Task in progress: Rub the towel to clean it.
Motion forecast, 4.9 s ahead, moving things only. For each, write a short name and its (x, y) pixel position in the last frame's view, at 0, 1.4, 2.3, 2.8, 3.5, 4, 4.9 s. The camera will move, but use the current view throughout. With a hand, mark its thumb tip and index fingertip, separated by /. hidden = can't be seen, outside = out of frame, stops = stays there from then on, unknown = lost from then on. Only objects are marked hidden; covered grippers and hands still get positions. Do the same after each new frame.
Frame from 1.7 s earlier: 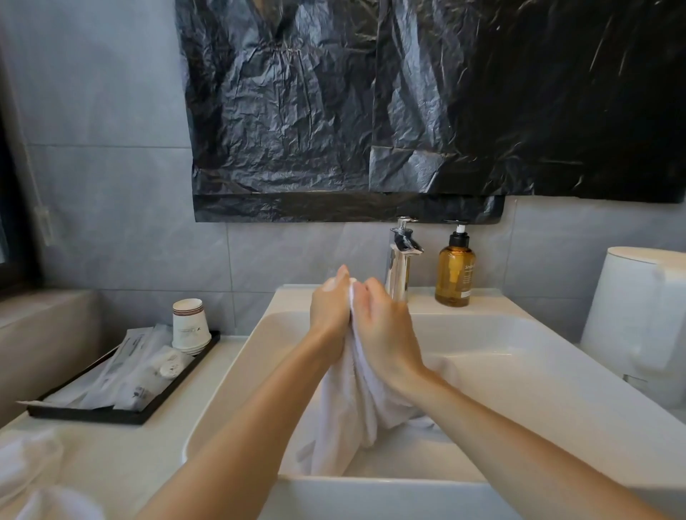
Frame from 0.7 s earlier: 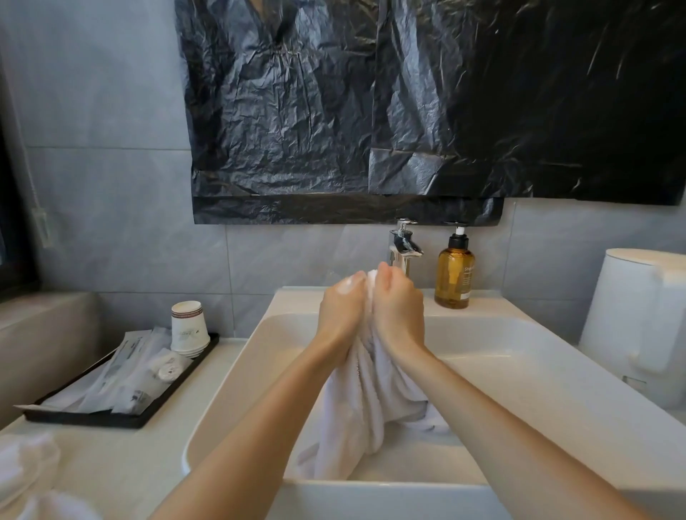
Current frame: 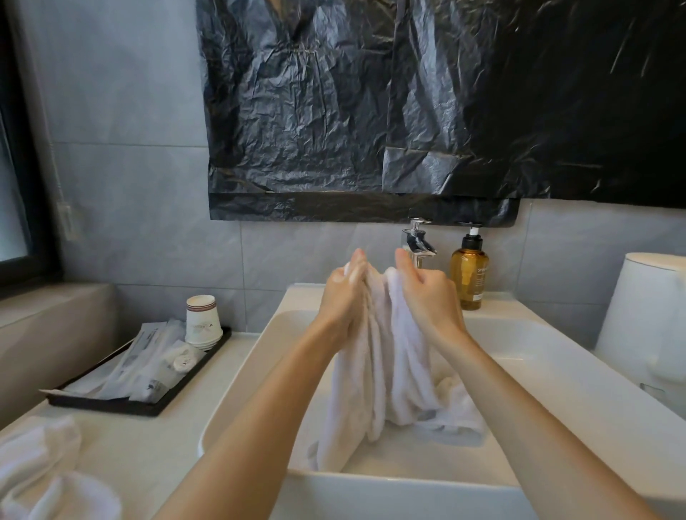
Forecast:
white towel: (381, 375) (385, 353) (383, 378) (383, 379) (378, 385) (382, 379) (372, 385)
left hand: (364, 248)/(372, 275) (323, 247)/(332, 265) (369, 283)/(377, 301) (371, 286)/(374, 297) (369, 288)/(373, 300) (375, 288)/(376, 302) (368, 283)/(373, 295)
right hand: (399, 252)/(414, 297) (384, 276)/(403, 273) (390, 266)/(394, 272) (398, 271)/(397, 274) (382, 284)/(383, 284) (397, 276)/(397, 276) (378, 279)/(378, 279)

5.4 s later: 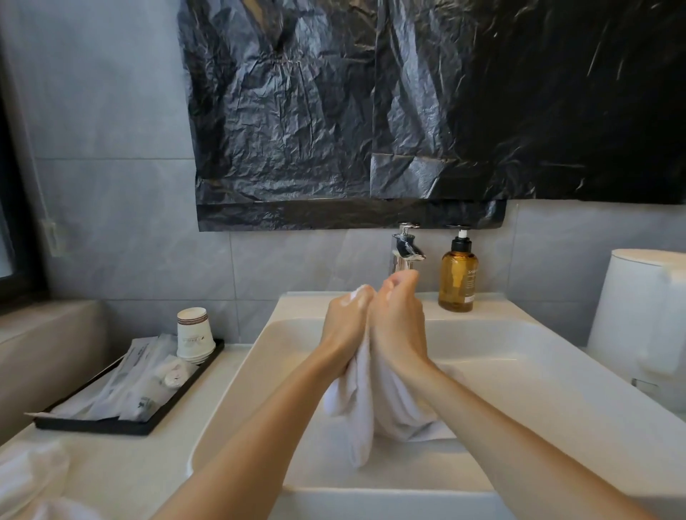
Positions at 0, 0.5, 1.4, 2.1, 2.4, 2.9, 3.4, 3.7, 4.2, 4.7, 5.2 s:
white towel: (374, 390) (373, 388) (379, 385) (371, 397) (367, 397) (366, 395) (374, 389) (378, 388) (373, 387) (382, 376) (372, 371)
left hand: (367, 295)/(366, 307) (364, 295)/(362, 309) (371, 294)/(372, 308) (360, 288)/(372, 305) (356, 288)/(370, 303) (350, 284)/(363, 299) (362, 289)/(367, 302) (366, 289)/(371, 304) (364, 283)/(367, 297) (363, 270)/(381, 294) (309, 254)/(343, 278)
right hand: (389, 283)/(387, 285) (385, 279)/(383, 280) (396, 273)/(392, 270) (362, 292)/(357, 293) (363, 296)/(360, 290) (363, 296)/(359, 292) (381, 280)/(379, 279) (389, 276)/(387, 273) (384, 277)/(383, 273) (392, 272)/(392, 276) (408, 380)/(432, 380)

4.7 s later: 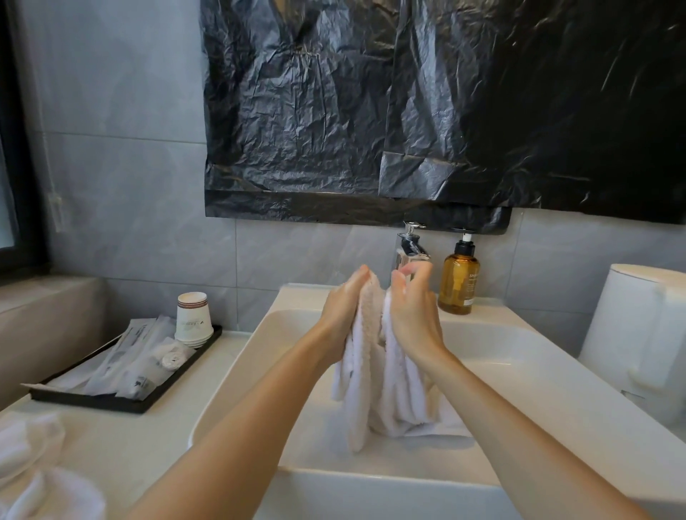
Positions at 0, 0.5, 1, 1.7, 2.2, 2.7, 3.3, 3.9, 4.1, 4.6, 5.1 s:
white towel: (381, 370) (371, 364) (410, 359) (384, 366) (388, 382) (381, 392) (380, 396) (390, 395) (374, 397) (376, 400) (393, 393)
left hand: (369, 265)/(385, 290) (317, 245)/(349, 271) (374, 285)/(363, 290) (314, 268)/(324, 281) (339, 275)/(350, 294) (361, 292)/(370, 310) (367, 302)/(364, 310) (391, 288)/(384, 300) (374, 279)/(380, 291) (372, 277)/(385, 291) (388, 286)/(391, 303)
right hand: (398, 268)/(397, 273) (406, 376)/(429, 377) (448, 268)/(444, 276) (402, 331)/(430, 334) (372, 282)/(384, 307) (395, 277)/(386, 282) (398, 270)/(383, 279) (421, 268)/(410, 272) (391, 277)/(381, 276) (389, 276)/(380, 279) (435, 265)/(418, 272)

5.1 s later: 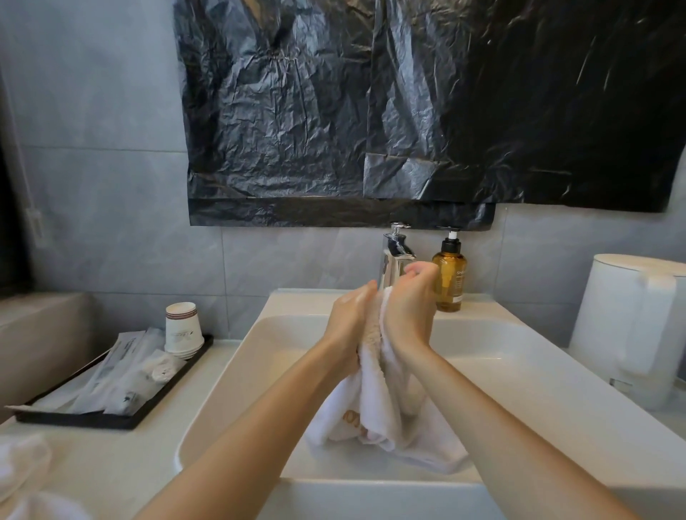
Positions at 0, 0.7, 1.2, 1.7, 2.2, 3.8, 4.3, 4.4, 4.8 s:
white towel: (383, 395) (364, 360) (371, 393) (359, 402) (357, 401) (367, 398) (362, 402) (373, 400) (377, 374)
left hand: (375, 288)/(377, 305) (306, 259)/(324, 279) (351, 290)/(359, 302) (342, 289)/(351, 300) (351, 283)/(356, 294) (359, 287)/(369, 297) (351, 291)/(352, 297) (359, 289)/(363, 300) (346, 271)/(349, 299)
right hand: (420, 265)/(402, 273) (372, 264)/(388, 287) (372, 271)/(368, 303) (357, 286)/(346, 312) (361, 286)/(354, 317) (379, 278)/(363, 304) (363, 287)/(355, 316) (386, 277)/(375, 304) (405, 250)/(412, 290)

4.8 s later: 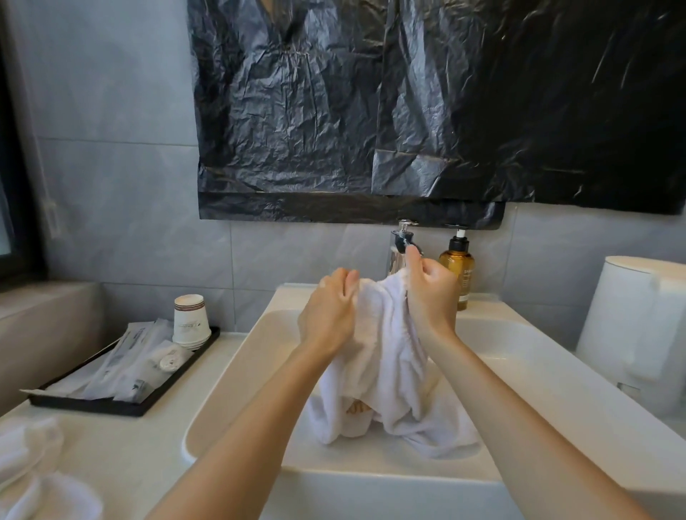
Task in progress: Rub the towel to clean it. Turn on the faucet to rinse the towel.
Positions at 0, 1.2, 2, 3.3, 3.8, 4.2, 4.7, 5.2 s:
white towel: (381, 370) (368, 314) (370, 367) (400, 362) (399, 361) (403, 363) (408, 361) (430, 346)
left hand: (352, 266)/(355, 295) (292, 260)/(306, 268) (347, 267)/(358, 290) (390, 273)/(394, 275) (386, 275)/(393, 278) (395, 274)/(402, 283) (407, 293)/(410, 290) (426, 319)/(417, 327)
right hand: (412, 247)/(418, 288) (405, 274)/(402, 268) (375, 273)/(377, 282) (404, 225)/(404, 212) (410, 206)/(403, 205) (435, 226)/(432, 216) (412, 281)/(417, 295) (460, 247)/(462, 258)

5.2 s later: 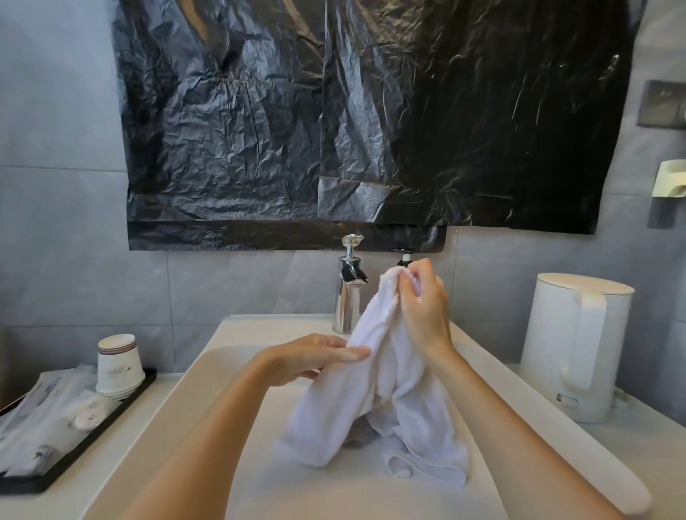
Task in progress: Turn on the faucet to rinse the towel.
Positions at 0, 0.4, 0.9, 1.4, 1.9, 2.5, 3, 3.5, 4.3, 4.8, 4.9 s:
white towel: (377, 377) (379, 361) (366, 374) (363, 397) (385, 384) (380, 408) (375, 387) (356, 407) (370, 386) (370, 372) (367, 387)
left hand: (371, 349)/(365, 357) (314, 295)/(319, 303) (320, 297)/(326, 302) (350, 305)/(363, 325) (361, 306)/(370, 324) (346, 331)/(347, 334) (363, 306)/(372, 314) (332, 304)/(343, 316) (346, 297)/(349, 305) (331, 309)/(346, 313) (342, 304)/(366, 323)
right hand: (402, 273)/(404, 285) (422, 285)/(427, 284) (372, 314)/(377, 320) (356, 319)/(354, 322) (393, 285)/(388, 287) (363, 324)/(353, 321) (384, 283)/(374, 293) (343, 310)/(341, 308) (357, 297)/(359, 313) (371, 297)/(367, 292) (360, 303)/(353, 296)

